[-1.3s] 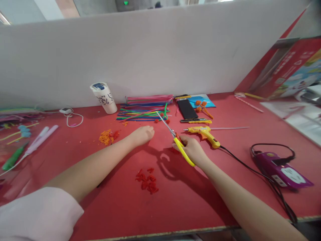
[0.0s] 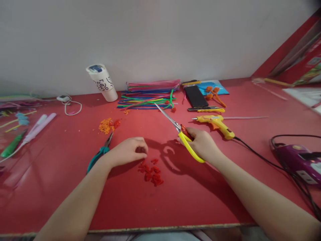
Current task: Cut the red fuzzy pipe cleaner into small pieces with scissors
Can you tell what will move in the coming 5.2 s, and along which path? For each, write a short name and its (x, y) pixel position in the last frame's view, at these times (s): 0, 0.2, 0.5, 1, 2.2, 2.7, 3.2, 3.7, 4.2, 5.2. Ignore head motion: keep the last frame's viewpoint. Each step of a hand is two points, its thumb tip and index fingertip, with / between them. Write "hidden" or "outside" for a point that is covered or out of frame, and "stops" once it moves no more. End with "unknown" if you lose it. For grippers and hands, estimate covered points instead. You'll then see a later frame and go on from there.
yellow-handled scissors: (180, 131) (178, 133) (176, 134) (176, 133) (172, 126) (179, 130) (176, 133) (174, 132) (172, 144) (172, 145)
short red pipe cleaner piece: hidden hidden hidden hidden (161, 139) (173, 142) (169, 144) (157, 135) (147, 130) (146, 128)
left hand: (146, 154)/(146, 156) (155, 158)/(154, 160) (150, 155)/(150, 158) (160, 176)/(158, 174) (160, 141)/(159, 142) (149, 128)/(151, 131) (167, 145)/(168, 146) (159, 137)/(159, 139) (149, 132)/(149, 134) (148, 131)/(149, 132)
right hand: (179, 139)/(186, 141) (177, 141)/(183, 142) (175, 143)/(183, 144) (173, 142)/(180, 144) (166, 139)/(168, 140) (174, 143)/(177, 143) (172, 145)/(174, 145) (170, 141)/(179, 142) (173, 149)/(180, 145) (172, 150)/(182, 148)

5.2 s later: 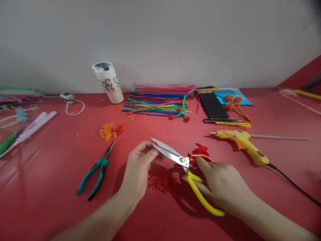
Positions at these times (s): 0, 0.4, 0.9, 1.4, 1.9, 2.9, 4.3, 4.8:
yellow-handled scissors: (186, 166) (185, 167) (185, 166) (185, 167) (185, 168) (205, 156) (185, 168) (185, 168)
short red pipe cleaner piece: (155, 144) (155, 143) (154, 144) (155, 145) (155, 145) (188, 175) (155, 145) (155, 143)
left hand: (159, 148)/(160, 150) (159, 148)/(160, 149) (158, 148)/(159, 149) (158, 148)/(159, 148) (158, 148)/(159, 148) (190, 176)/(188, 180) (157, 148)/(156, 148) (158, 148)/(156, 147)
right hand: (187, 175)/(198, 170) (187, 177)/(197, 172) (187, 175)/(200, 176) (187, 175)/(197, 171) (186, 177)/(197, 174) (188, 169)/(190, 171) (186, 177)/(196, 174) (186, 178)/(196, 174)

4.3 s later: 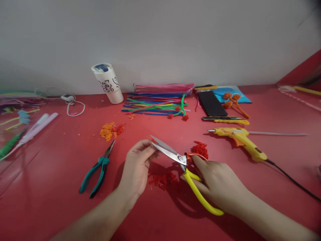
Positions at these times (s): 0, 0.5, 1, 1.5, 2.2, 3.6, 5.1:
yellow-handled scissors: (184, 165) (184, 165) (184, 165) (192, 159) (197, 161) (182, 165) (198, 161)
short red pipe cleaner piece: (154, 143) (153, 141) (153, 141) (171, 152) (185, 171) (152, 141) (170, 151)
left hand: (156, 146)/(154, 146) (156, 146)/(155, 145) (155, 146)/(155, 144) (172, 156)/(171, 157) (185, 175)/(186, 177) (155, 146)/(154, 145) (169, 154)/(170, 156)
right hand: (185, 174)/(195, 171) (185, 174)/(195, 171) (185, 173)/(196, 172) (189, 167)/(197, 171) (188, 172)/(194, 175) (183, 174)/(193, 171) (189, 169)/(198, 176)

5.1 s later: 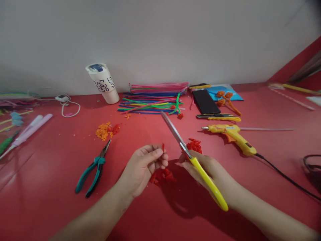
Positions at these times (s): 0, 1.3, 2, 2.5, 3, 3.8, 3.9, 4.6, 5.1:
yellow-handled scissors: (191, 157) (193, 152) (194, 152) (196, 136) (197, 141) (185, 156) (184, 157) (179, 161) (178, 161)
short red pipe cleaner piece: (164, 148) (169, 155) (181, 165) hidden hidden hidden hidden hidden hidden
short red pipe cleaner piece: hidden hidden hidden hidden (175, 161) (162, 148) (155, 142) (148, 139) (148, 139)
left hand: (163, 151)/(164, 152) (170, 158)/(167, 161) (175, 168)/(174, 172) (179, 174)/(185, 174) (174, 161)/(174, 161) (164, 151)/(161, 150) (156, 146)/(154, 146) (151, 144)/(151, 144) (150, 145)/(151, 143)
right hand: (182, 164)/(191, 172) (184, 162)/(189, 166) (186, 162)/(191, 166) (197, 149)/(202, 150) (190, 152)/(192, 154) (183, 167)/(194, 166) (183, 166)/(193, 163) (182, 167)/(190, 165) (180, 168)/(190, 166)

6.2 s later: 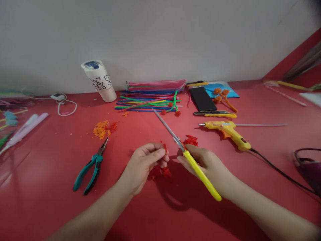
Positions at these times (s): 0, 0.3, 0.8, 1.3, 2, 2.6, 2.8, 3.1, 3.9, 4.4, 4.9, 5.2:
yellow-handled scissors: (184, 150) (191, 146) (188, 151) (176, 157) (176, 157) (179, 155) (181, 153) (198, 143) (181, 154) (177, 158) stops
short red pipe cleaner piece: (165, 148) (179, 165) (171, 156) (146, 136) (145, 135) (146, 136) (155, 140) (177, 163) (160, 143) (145, 137) stops
left hand: (165, 151)/(166, 152) (179, 167)/(180, 170) (172, 160)/(171, 161) (149, 140)/(148, 140) (148, 140)/(148, 139) (148, 139)/(148, 139) (155, 144)/(156, 145) (176, 165)/(177, 169) (160, 147)/(158, 146) (147, 140)/(146, 141) stops
right hand: (178, 158)/(185, 164) (178, 160)/(182, 164) (178, 161)/(188, 164) (177, 164)/(186, 163) (177, 163)/(187, 164) (178, 162)/(190, 165) (179, 160)/(190, 163) (181, 157)/(180, 160) (177, 167)/(189, 163) (177, 164)/(187, 163) stops

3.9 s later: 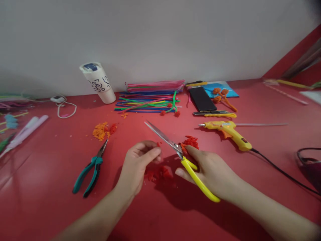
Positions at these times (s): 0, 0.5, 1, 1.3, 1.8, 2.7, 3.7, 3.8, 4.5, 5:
yellow-handled scissors: (181, 155) (177, 159) (176, 158) (176, 159) (177, 159) (194, 147) (177, 158) (177, 158) (175, 160) (175, 159)
short red pipe cleaner piece: (159, 145) (144, 139) (144, 138) (143, 138) (143, 137) (180, 173) (145, 137) (145, 137) (141, 137) (142, 137)
left hand: (159, 149)/(157, 148) (146, 142)/(145, 142) (146, 142)/(145, 143) (146, 142)/(145, 142) (146, 142)/(146, 142) (180, 172)/(180, 174) (146, 142)/(146, 142) (147, 142)/(147, 143) (144, 142)/(144, 143) (144, 142)/(144, 143)

